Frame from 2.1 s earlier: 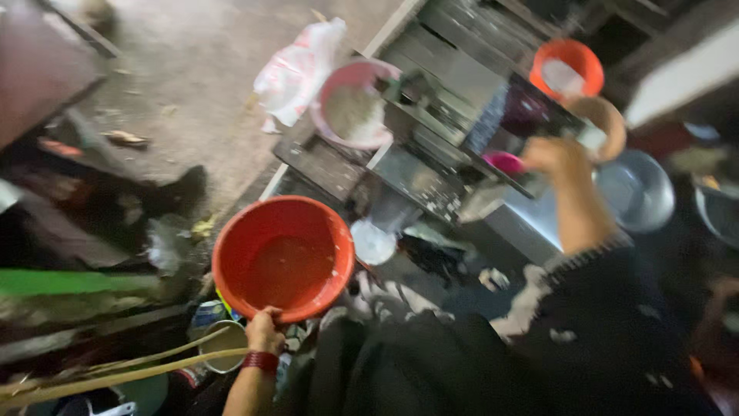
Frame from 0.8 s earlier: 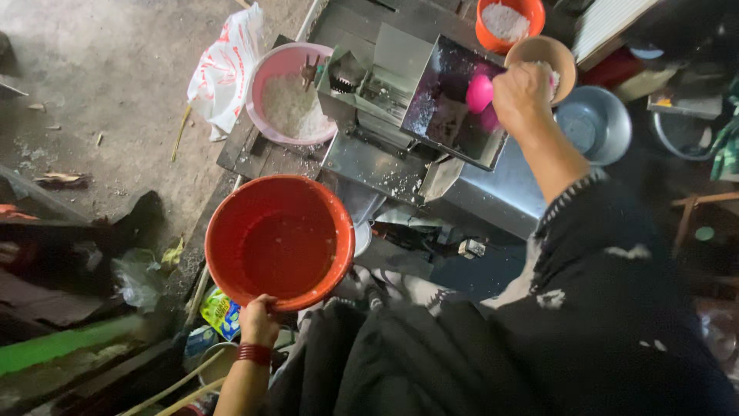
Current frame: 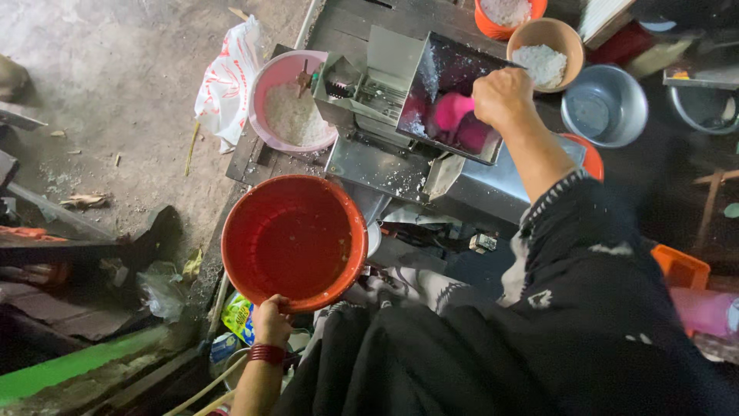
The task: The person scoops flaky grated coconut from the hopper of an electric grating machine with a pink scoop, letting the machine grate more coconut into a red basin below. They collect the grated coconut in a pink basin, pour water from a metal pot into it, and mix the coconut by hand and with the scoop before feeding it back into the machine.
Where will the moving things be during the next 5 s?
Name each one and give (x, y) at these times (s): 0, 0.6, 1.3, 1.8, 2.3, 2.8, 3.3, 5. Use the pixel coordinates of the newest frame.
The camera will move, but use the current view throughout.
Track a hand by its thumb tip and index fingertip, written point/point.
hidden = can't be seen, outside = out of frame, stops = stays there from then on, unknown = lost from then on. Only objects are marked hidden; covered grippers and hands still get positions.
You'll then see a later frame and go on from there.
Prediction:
red plastic basin: (294, 243) (304, 234) (284, 236) (246, 233) (252, 216) (269, 219) (318, 216) outside
pink plastic scoop: (457, 109) (484, 110) (465, 103) (480, 80) (467, 120) (464, 120) (454, 118) outside
left hand: (285, 298)/(273, 291) (287, 291)/(278, 282) (281, 292)/(275, 290) (259, 281)/(258, 275) (261, 266)/(264, 259) (275, 264)/(276, 258) (292, 274)/(286, 267) (398, 99)/(392, 44)
right hand: (478, 99)/(481, 97) (503, 116)/(512, 115) (486, 104)/(489, 101) (495, 116)/(498, 116) (489, 140)/(487, 146) (480, 147)/(478, 143) (466, 151)/(471, 144) outside

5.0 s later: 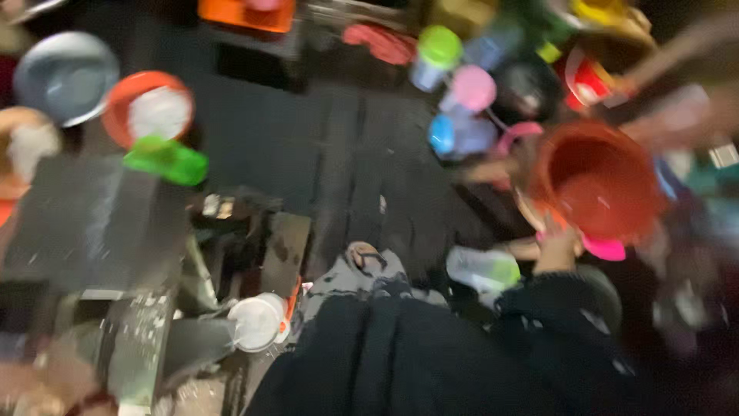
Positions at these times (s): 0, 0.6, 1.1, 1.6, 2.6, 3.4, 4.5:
pink plastic scoop: (600, 247) (86, 207) (33, 260) (93, 261) (82, 288) (74, 256) (52, 255)
left hand: (62, 326)/outside (101, 299)/(1, 346) (124, 284)/(7, 346) (109, 274)/(4, 339) (115, 277)/(8, 339) (116, 280)/(5, 344) (136, 310)/(75, 356)
right hand: (574, 212)/(570, 220) (143, 203)/(138, 202) (50, 240)/(57, 233) (84, 241)/(92, 225) (78, 270)/(93, 252) (79, 231)/(86, 221) (94, 236)/(86, 233)

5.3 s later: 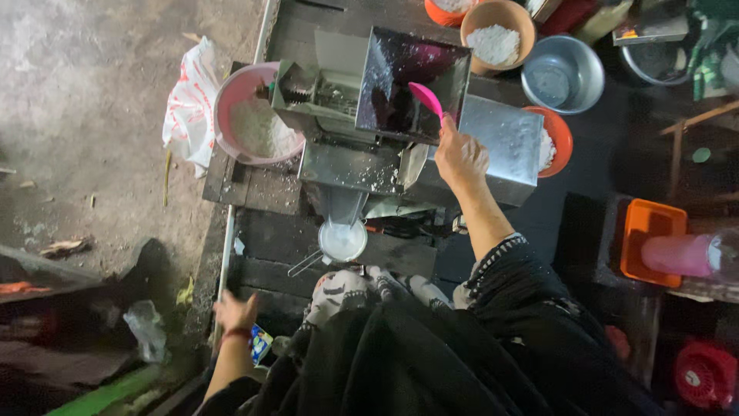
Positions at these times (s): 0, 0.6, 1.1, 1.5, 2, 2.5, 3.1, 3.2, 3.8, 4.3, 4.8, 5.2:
pink plastic scoop: (430, 101) (430, 101) (422, 116) (414, 118) (430, 109) (437, 107) (421, 103) (424, 103) (443, 113) (437, 127) (437, 80) (408, 79)
left hand: (261, 288)/(218, 281) (401, 143)/(347, 82) (394, 144)/(351, 90) (375, 144)/(357, 89) (396, 141)/(359, 88) (271, 305)/(228, 287) (275, 297)/(246, 272) (272, 289)/(242, 267) (325, 193)/(293, 156) (409, 142)/(358, 88) (411, 147)/(356, 95) (412, 146)/(358, 95)
right hand: (443, 132)/(446, 118) (444, 131)/(446, 116) (440, 132)/(438, 134) (439, 128)/(442, 128) (451, 137)/(449, 135) (452, 140)/(451, 129) (430, 136)/(433, 116) (434, 140)/(436, 119) (449, 147)/(452, 135) (457, 144)/(459, 146) (451, 102)/(451, 98) (433, 101)/(428, 84)

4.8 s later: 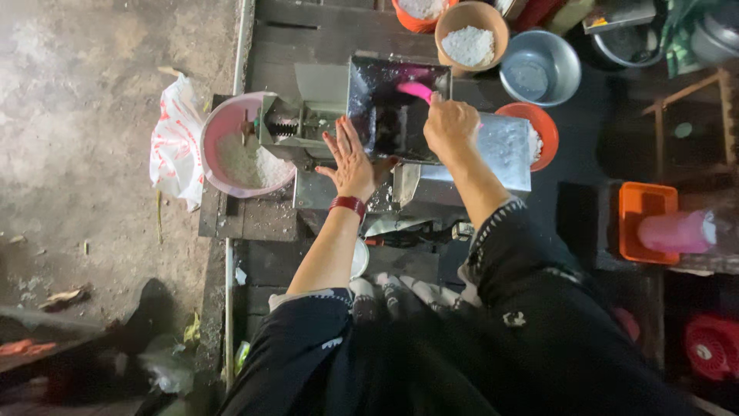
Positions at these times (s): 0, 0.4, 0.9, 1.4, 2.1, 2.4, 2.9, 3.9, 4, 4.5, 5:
red plastic basin: hidden hidden hidden hidden hidden hidden outside (426, 304) (373, 288) (199, 244) (154, 204)
pink plastic scoop: (419, 92) (391, 95) (412, 137) (432, 135) (570, 330) hidden hidden (504, 300) (454, 251) (326, 205) (348, 195)
left hand: (402, 161)/(341, 117) (403, 161)/(342, 117) (403, 157)/(342, 113) (402, 153)/(346, 107) (262, 284)/(233, 269) (263, 286)/(239, 259) (297, 318)/(290, 286) (376, 300)/(357, 279) (334, 295)/(322, 279) (199, 292)/(200, 284) (175, 259)/(157, 252)
right hand: (435, 113)/(434, 108) (418, 114)/(410, 98) (432, 156)/(430, 152) (449, 174)/(446, 163) (531, 337)/(520, 344) outside outside (467, 338)/(472, 324) (430, 304)/(432, 296) (290, 224)/(286, 216) (317, 183)/(323, 175)

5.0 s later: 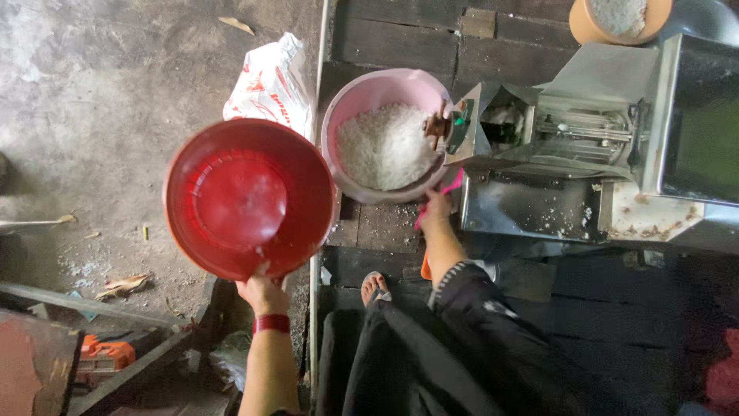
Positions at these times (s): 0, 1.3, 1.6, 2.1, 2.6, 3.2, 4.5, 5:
red plastic basin: (249, 199) (370, 144) stops
pink plastic scoop: (446, 188) (400, 271) (373, 261) (315, 406) outside outside stops
pink basin of grated coconut: (388, 135) (341, 303) (349, 321) outside outside outside outside outside
left hand: (266, 261)/(243, 252) (346, 203)/(301, 199) (318, 329)/(279, 341) (430, 397)/(430, 386) outside outside outside outside
right hand: (428, 179)/(436, 169) (381, 305)/(384, 309) (385, 265)/(388, 267) (323, 311)/(321, 290) outside outside outside outside

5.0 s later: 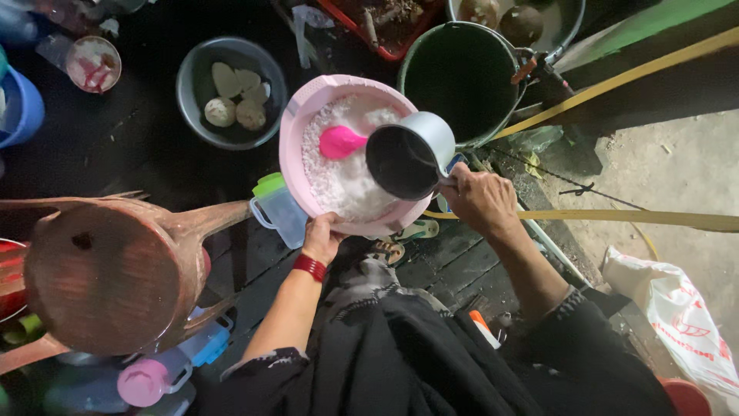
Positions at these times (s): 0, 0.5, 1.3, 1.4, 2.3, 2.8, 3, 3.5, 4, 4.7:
pink plastic scoop: (349, 142) (349, 142) (349, 142) (384, 201) outside outside outside outside outside outside
pink basin of grated coconut: (358, 155) (368, 176) (352, 204) (349, 213) (473, 387) outside outside outside outside outside
metal pot with long handle: (409, 156) (408, 126) (463, 90) (463, 90) (463, 90) hidden hidden hidden hidden hidden
left hand: (338, 217)/(337, 211) (340, 237)/(340, 233) (316, 262)/(316, 256) (309, 267)/(311, 263) (431, 327)/(437, 328) outside outside outside outside outside
right hand: (442, 184)/(459, 180) (438, 172)/(452, 168) (412, 174)/(408, 164) (395, 212)/(390, 197) outside outside outside outside outside outside

